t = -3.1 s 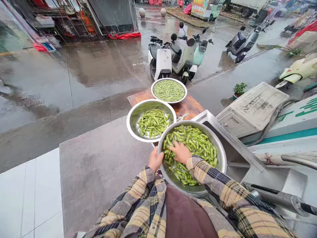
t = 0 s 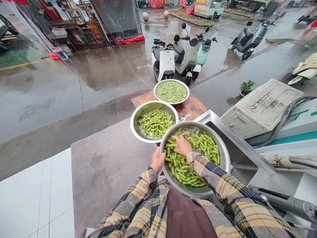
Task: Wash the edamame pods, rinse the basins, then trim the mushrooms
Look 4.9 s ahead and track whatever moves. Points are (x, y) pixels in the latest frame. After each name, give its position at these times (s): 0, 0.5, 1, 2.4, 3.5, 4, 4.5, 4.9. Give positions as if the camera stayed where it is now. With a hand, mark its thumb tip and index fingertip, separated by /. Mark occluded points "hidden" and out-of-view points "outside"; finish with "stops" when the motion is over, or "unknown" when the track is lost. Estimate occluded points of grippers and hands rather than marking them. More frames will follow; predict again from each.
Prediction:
bunch of green edamame pods: (191, 156) (191, 160) (157, 115) (192, 152) (190, 158) (188, 160) (190, 154) (186, 154)
right hand: (176, 150)/(173, 139) (198, 150)/(197, 143) (156, 110)/(159, 105) (192, 178)/(181, 162) (195, 148)/(193, 138) (178, 172)/(176, 148) (177, 166)/(174, 156) (179, 141)/(179, 135)

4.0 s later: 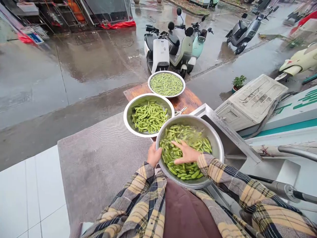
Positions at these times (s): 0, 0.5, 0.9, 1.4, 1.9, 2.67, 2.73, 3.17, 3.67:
large steel washing basin: (190, 151) (190, 151) (190, 152) (191, 153) (191, 155) (196, 162) (197, 163) (197, 164) (194, 165)
bunch of green edamame pods: (184, 153) (186, 147) (183, 147) (187, 153) (187, 155) (190, 160) (191, 161) (198, 167) (163, 115)
left hand: (162, 148)/(162, 144) (163, 146)/(163, 142) (162, 148)/(162, 144) (162, 149)/(163, 144) (164, 156)/(163, 149) (170, 166)/(167, 158) (170, 166)/(167, 158) (167, 166)/(166, 160) (166, 167)/(167, 161)
right hand: (175, 165)/(172, 142) (173, 159)/(170, 149) (176, 135)/(176, 129) (189, 129)/(188, 123) (181, 174)/(182, 148) (184, 178)/(176, 158) (185, 176)/(178, 159) (199, 159)/(197, 150) (165, 103)/(162, 101)

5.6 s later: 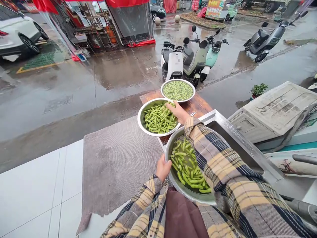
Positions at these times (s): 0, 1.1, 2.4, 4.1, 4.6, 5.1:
large steel washing basin: (197, 165) (201, 163) (199, 165) (200, 163) (197, 164) (202, 160)

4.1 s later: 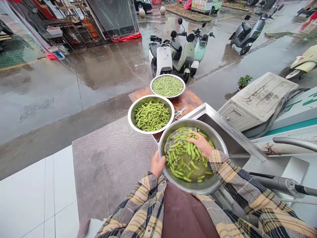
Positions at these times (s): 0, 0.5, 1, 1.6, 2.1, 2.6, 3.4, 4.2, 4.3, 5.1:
bunch of green edamame pods: (188, 152) (183, 158) (187, 152) (189, 153) (189, 153) (184, 157) (179, 166) (161, 111) (184, 159) (181, 159)
right hand: (186, 139)/(186, 134) (162, 110)/(163, 108) (174, 168)/(170, 158) (183, 150)/(179, 151) (192, 140)/(188, 143) (182, 146)/(181, 138) (178, 172)/(174, 160) (160, 102)/(161, 99) (166, 108)/(167, 105) (171, 140)/(171, 134)

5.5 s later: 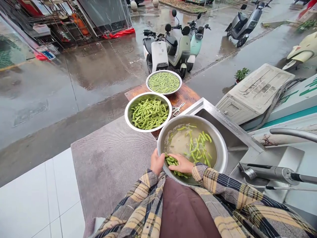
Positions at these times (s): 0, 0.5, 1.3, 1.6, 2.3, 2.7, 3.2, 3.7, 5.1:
bunch of green edamame pods: (174, 163) (184, 154) (186, 151) (186, 151) (176, 148) (161, 111) (189, 147) (174, 160) (187, 165)
left hand: (164, 154)/(164, 149) (164, 154)/(164, 150) (164, 155)/(164, 150) (164, 154)/(164, 149) (165, 155)/(164, 150) (164, 156)/(164, 150) (165, 156)/(164, 150) (167, 159)/(164, 153) (165, 162)/(163, 157)
right hand: (170, 168)/(167, 155) (181, 154)/(176, 145) (190, 122)/(189, 119) (185, 128)/(184, 124) (170, 150)/(172, 145) (160, 110)/(160, 105) (182, 132)/(181, 126) (164, 155)/(165, 149) (193, 168)/(184, 165)

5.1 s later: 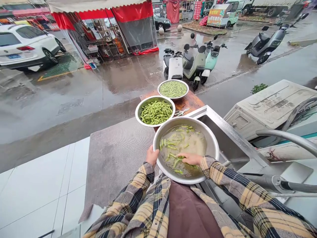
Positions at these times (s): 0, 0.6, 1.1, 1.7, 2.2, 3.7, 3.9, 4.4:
bunch of green edamame pods: (177, 156) (175, 152) (156, 105) (175, 143) (165, 155) (165, 140) (164, 148) (172, 150)
right hand: (184, 162)/(176, 158) (171, 156)/(172, 155) (158, 98)/(159, 97) (178, 127)/(178, 125) (161, 158)/(161, 156) (163, 134)/(164, 132) (160, 143)/(160, 141) (169, 151)/(168, 150)

